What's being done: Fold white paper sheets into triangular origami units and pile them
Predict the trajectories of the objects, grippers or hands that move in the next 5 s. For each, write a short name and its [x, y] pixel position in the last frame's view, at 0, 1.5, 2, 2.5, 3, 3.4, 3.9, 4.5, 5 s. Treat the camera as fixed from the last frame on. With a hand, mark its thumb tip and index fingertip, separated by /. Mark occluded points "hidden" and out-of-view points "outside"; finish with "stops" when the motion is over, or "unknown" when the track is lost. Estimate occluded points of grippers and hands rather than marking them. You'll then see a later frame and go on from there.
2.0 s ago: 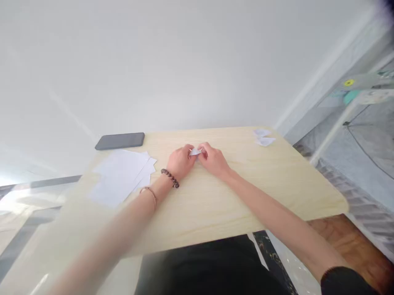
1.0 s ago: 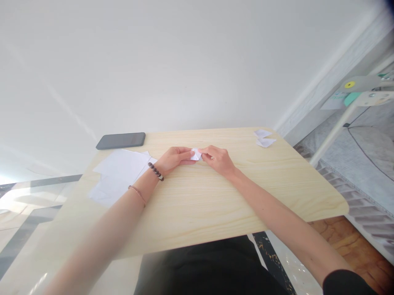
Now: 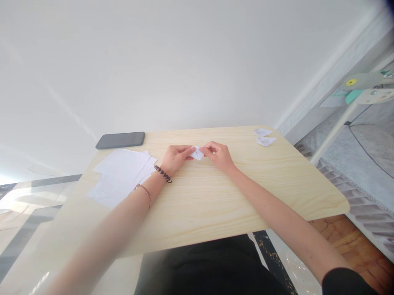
left hand: [196, 149]/[199, 151] [199, 159]/[196, 155] [198, 159]/[198, 157] [197, 159]/[195, 158] [196, 158]/[192, 157] [195, 157]/[191, 156] [196, 157]/[193, 154] stops
right hand: [202, 149]/[203, 154] [201, 151]/[202, 152] [201, 156]/[200, 154] [201, 160]/[200, 154] [201, 159]/[203, 158] [201, 158]/[204, 157] [205, 157]/[200, 158] stops

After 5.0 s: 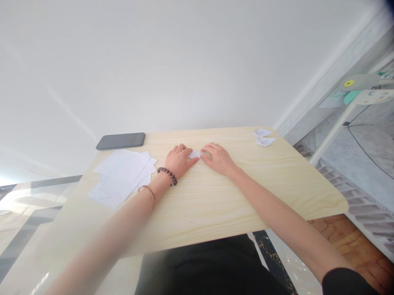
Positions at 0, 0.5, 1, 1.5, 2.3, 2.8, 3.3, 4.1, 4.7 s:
left hand: [198, 158]/[193, 153] [198, 156]/[196, 156] [195, 150]/[196, 153] [194, 149]/[195, 149] [198, 156]/[199, 156] [198, 151]/[198, 151] [191, 145]/[192, 146] [195, 157]/[195, 153] [195, 156]/[194, 157]
right hand: [204, 156]/[201, 153] [205, 153]/[204, 155] [206, 151]/[206, 156] [205, 154]/[206, 160] [200, 156]/[201, 158] [201, 152]/[200, 153] [206, 147]/[205, 149] [208, 148]/[204, 148] [202, 155]/[198, 156]

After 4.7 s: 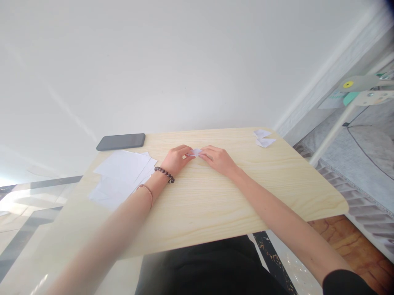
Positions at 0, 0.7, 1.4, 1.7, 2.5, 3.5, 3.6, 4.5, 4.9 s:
left hand: [195, 157]/[194, 158] [195, 154]/[193, 149] [196, 159]/[200, 154] [196, 157]/[199, 153] [196, 156]/[197, 156] [193, 155]/[195, 155] [194, 155]/[195, 155] [194, 157]/[196, 158] [194, 160]/[195, 158]

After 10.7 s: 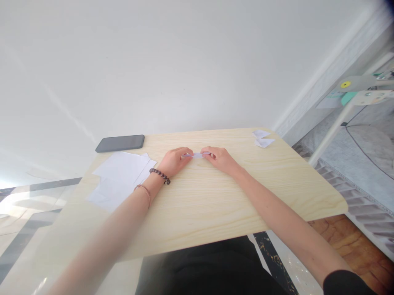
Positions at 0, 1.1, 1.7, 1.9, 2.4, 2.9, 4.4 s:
left hand: [190, 158]/[193, 157] [194, 161]/[195, 157] [196, 164]/[196, 158] [196, 162]/[194, 157] [190, 158]/[193, 159] [189, 155]/[190, 156] [193, 160]/[194, 156]
right hand: [206, 155]/[201, 155] [200, 161]/[198, 159] [198, 164]/[197, 159] [200, 163]/[199, 158] [206, 155]/[203, 156] [204, 157]/[204, 157] [202, 158]/[202, 158]

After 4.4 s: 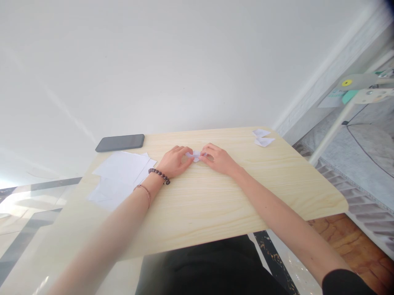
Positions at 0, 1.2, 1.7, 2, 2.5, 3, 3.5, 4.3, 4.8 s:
white folded paper origami boat: [196, 157] [195, 155] [194, 152] [196, 153] [196, 156] [199, 154] [233, 147] [266, 150] [266, 150]
right hand: [202, 158]/[201, 158] [199, 160]/[197, 152] [205, 153]/[204, 151] [206, 150]/[205, 152] [206, 151]/[206, 154] [208, 149]/[207, 151] [244, 144]/[242, 146] [277, 146]/[278, 147] [222, 146]/[220, 145]

